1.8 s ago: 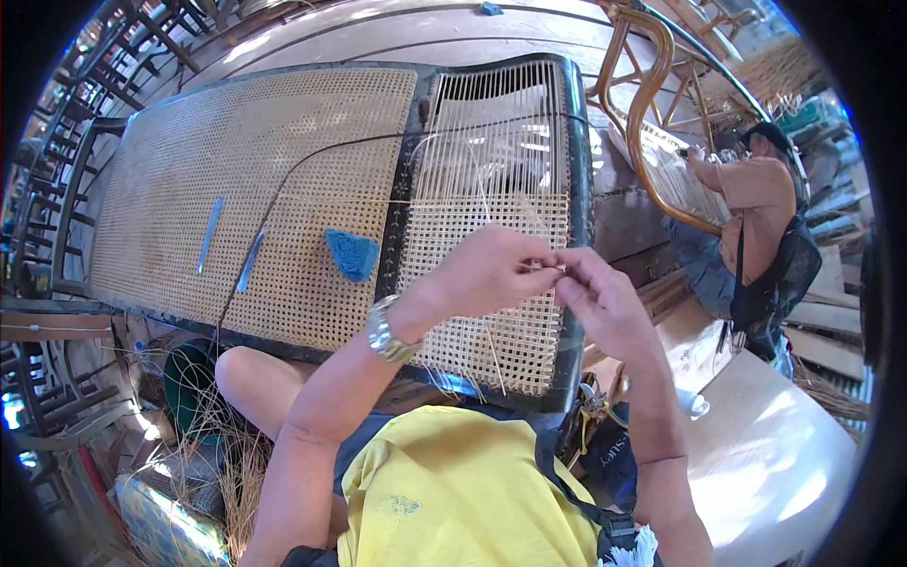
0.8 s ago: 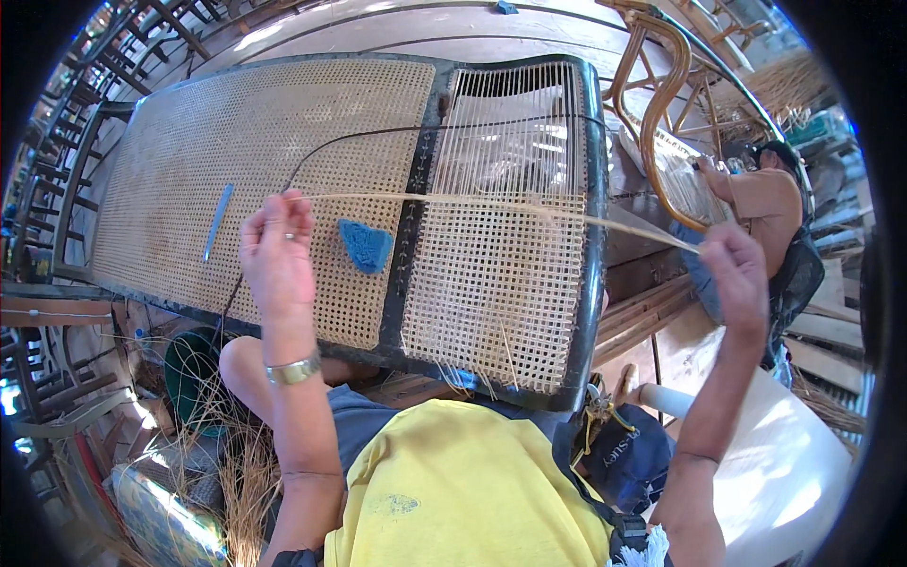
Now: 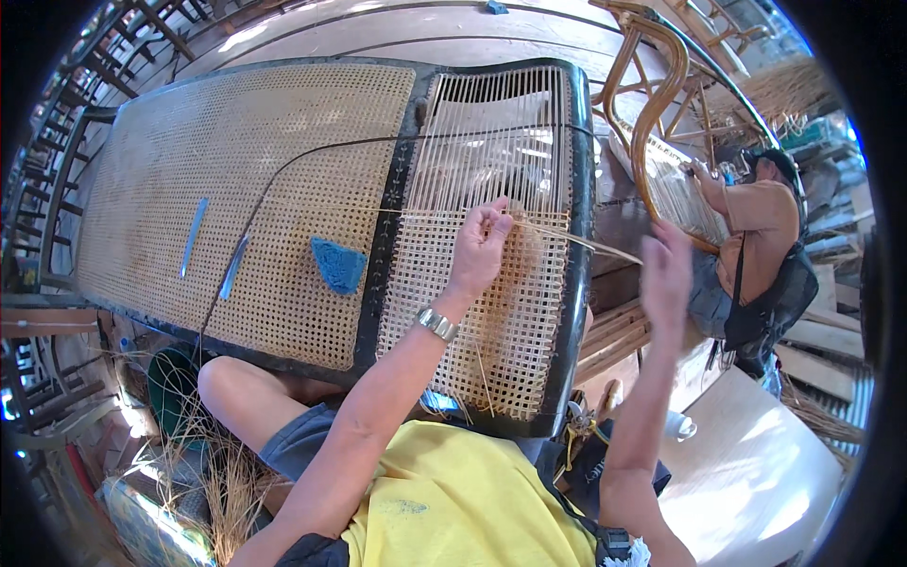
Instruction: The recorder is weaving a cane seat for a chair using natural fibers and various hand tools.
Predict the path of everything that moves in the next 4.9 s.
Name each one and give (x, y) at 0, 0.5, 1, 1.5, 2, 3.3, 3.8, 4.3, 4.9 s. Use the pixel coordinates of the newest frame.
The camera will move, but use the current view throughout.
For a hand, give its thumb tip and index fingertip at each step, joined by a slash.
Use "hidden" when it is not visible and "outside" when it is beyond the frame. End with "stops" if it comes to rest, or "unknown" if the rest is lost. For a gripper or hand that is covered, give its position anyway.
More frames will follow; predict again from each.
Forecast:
long thin cane strand: (567, 237) (498, 217) (489, 203) (490, 192) (491, 197) (482, 195) stops
left hand: (510, 219)/(505, 223) (474, 211)/(473, 216) (450, 184)/(458, 195) (478, 198)/(470, 199) (478, 198)/(474, 201) (475, 214)/(475, 211) (470, 189)/(466, 189) (467, 192)/(470, 200) (462, 194)/(462, 203)
right hand: (650, 242)/(658, 219) (512, 214)/(518, 205) (506, 169)/(512, 175) (507, 182)/(513, 184) (512, 190)/(518, 192) (504, 192)/(507, 194) (498, 189)/(502, 191) (491, 191)/(495, 189) (498, 194)/(498, 191)

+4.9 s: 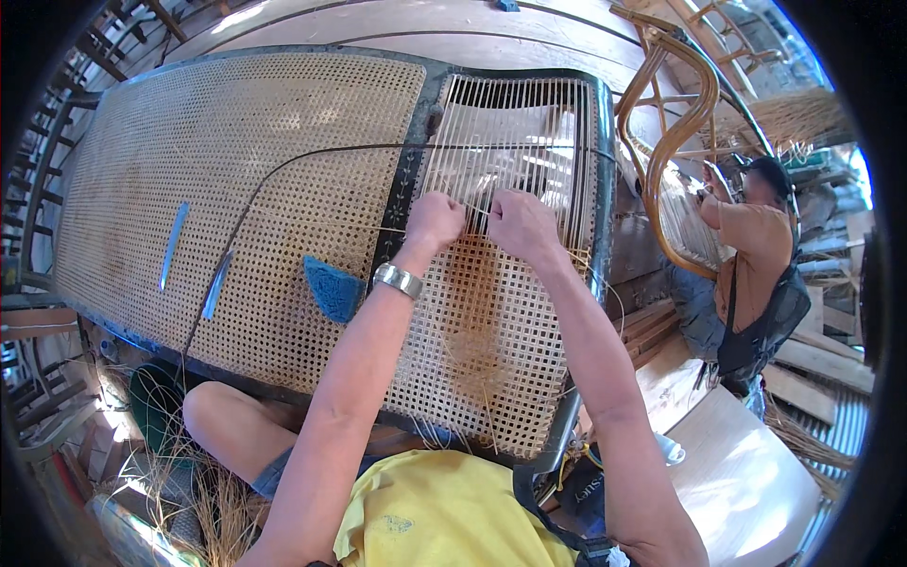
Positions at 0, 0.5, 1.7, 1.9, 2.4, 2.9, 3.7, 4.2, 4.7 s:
long thin cane strand: (478, 211) (473, 209) (460, 204) (459, 205) (453, 207) (441, 202) (445, 198) (447, 205) (434, 203)
left hand: (458, 210)/(457, 219) (450, 208)/(450, 215) (432, 202)/(431, 212) (435, 201)/(438, 217) (426, 203)/(429, 219) (391, 177)/(385, 189) (429, 200)/(427, 203) (427, 203)/(425, 211) (409, 201)/(406, 201)
right hand: (501, 215)/(499, 210) (497, 210)/(497, 208) (488, 213)/(494, 210) (481, 208)/(488, 204) (485, 208)/(489, 211) (475, 208)/(490, 208) (469, 193)/(470, 193) (476, 200)/(478, 202) (471, 201)/(472, 199)

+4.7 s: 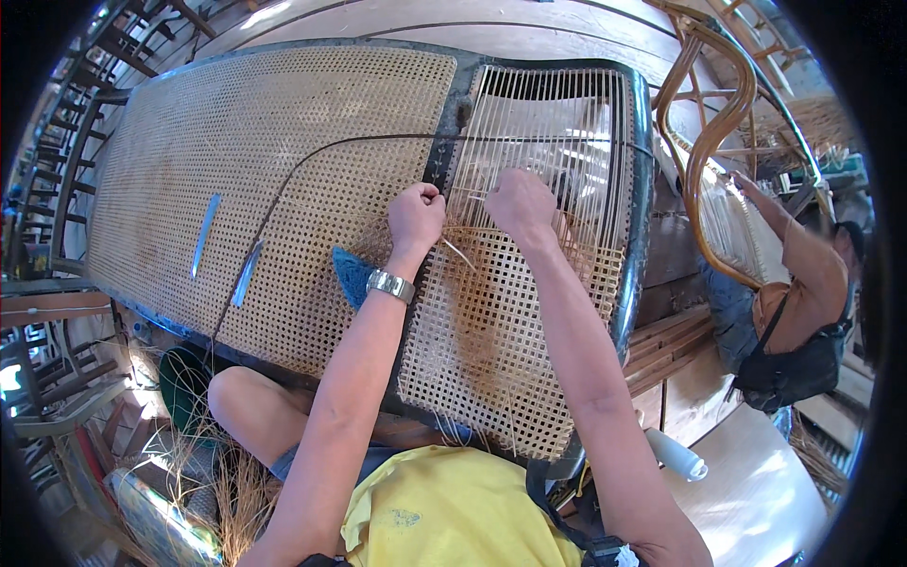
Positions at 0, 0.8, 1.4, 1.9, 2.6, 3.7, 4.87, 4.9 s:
long thin cane strand: (465, 197) (466, 193) (454, 188) (403, 190) (428, 200) (423, 210) (381, 209) (375, 208)
left hand: (440, 194)/(437, 195) (444, 200)/(435, 200) (444, 193)/(444, 184) (315, 182)/(317, 179) (404, 200)/(396, 186) (386, 202)/(381, 185) (304, 200)/(292, 203) (298, 199)/(287, 202)
right hand: (503, 196)/(504, 193) (500, 196)/(497, 193) (472, 195)/(479, 194) (480, 202)/(480, 196) (546, 173)/(552, 164) (512, 226)/(519, 217) (435, 261)/(440, 230) (400, 278)/(406, 237)

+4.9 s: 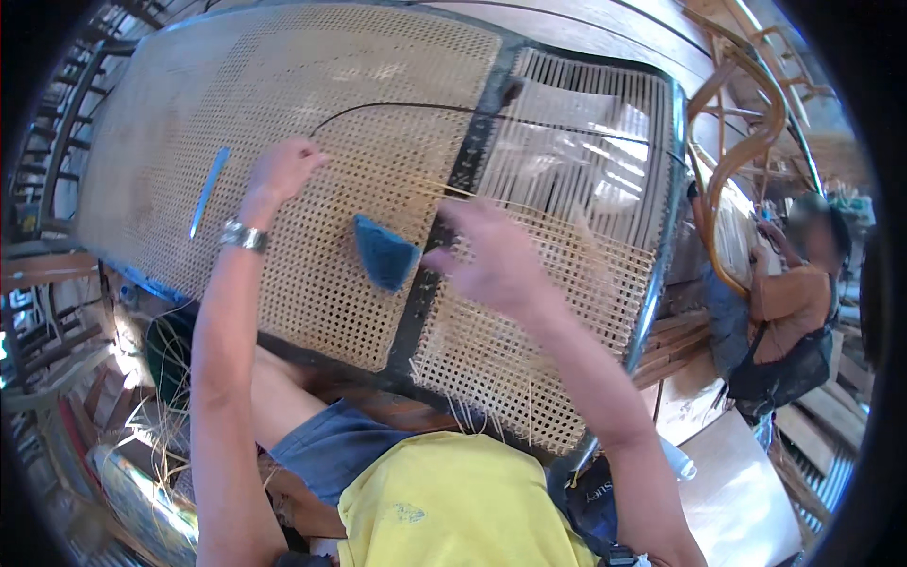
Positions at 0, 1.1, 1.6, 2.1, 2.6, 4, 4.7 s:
long thin cane strand: (411, 177) (429, 184) (457, 192) (458, 191) (474, 197) (449, 188) (449, 188)
blue sponge wedge: (384, 252) (325, 285) (337, 284) stops
left hand: (320, 160)/(306, 162) (276, 184)/(260, 167) (446, 188)/(440, 184) (452, 195)/(450, 189) (459, 195)/(439, 190) unknown
right hand: (434, 254)/(445, 212) (341, 311)/(325, 274) (478, 242)/(498, 201) (451, 241)/(475, 211) (528, 223)/(536, 209) (698, 370)/(695, 359) (667, 381)/(667, 371)

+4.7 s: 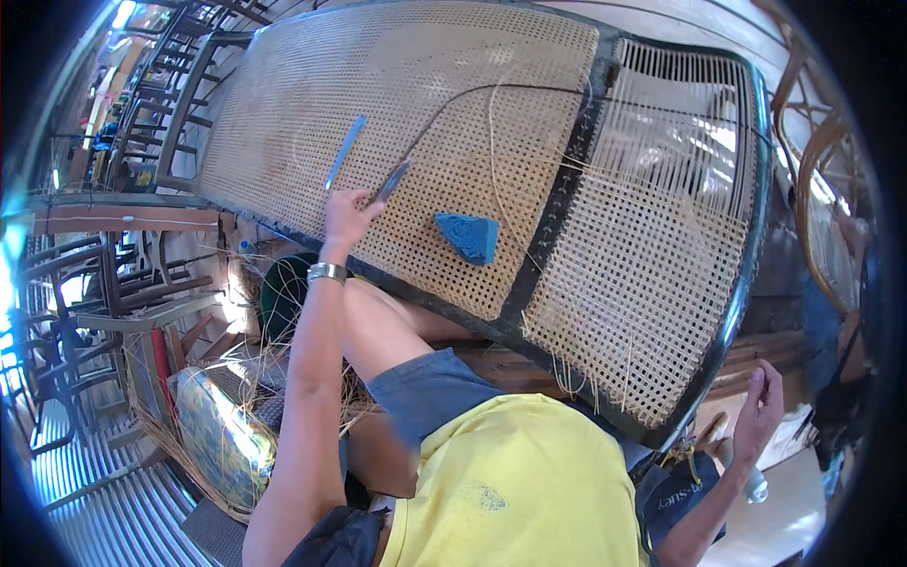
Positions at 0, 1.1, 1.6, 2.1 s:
long thin cane strand: (553, 160) (553, 160) (553, 160) (582, 171)
flat metal blade tool: (344, 153) (249, 248) (615, 245) (735, 192)
left hand: (376, 200)/(362, 194) (223, 290)/(225, 284) (576, 240)/(577, 232) (573, 175)/(570, 165)
right hand: (759, 376)/(760, 367) (641, 325)/(650, 300) (630, 300)/(633, 293) (722, 238)/(722, 229)

